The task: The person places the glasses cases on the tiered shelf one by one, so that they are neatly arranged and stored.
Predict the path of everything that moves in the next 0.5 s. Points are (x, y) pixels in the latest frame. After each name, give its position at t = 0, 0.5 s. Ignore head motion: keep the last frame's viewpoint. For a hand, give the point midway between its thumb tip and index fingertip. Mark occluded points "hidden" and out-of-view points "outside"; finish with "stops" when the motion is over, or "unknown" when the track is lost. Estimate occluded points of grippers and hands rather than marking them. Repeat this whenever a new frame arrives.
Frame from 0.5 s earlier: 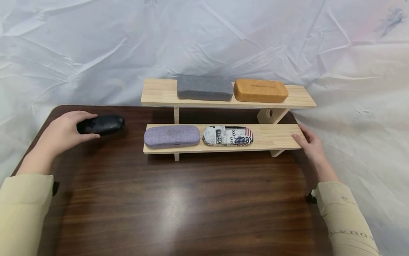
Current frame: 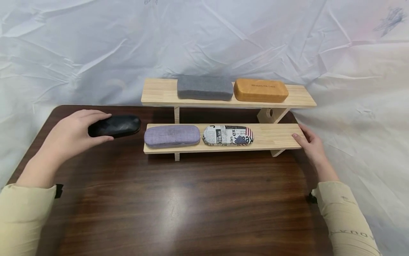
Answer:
black glasses case: (114, 127) (151, 127)
left hand: (109, 129) (145, 129)

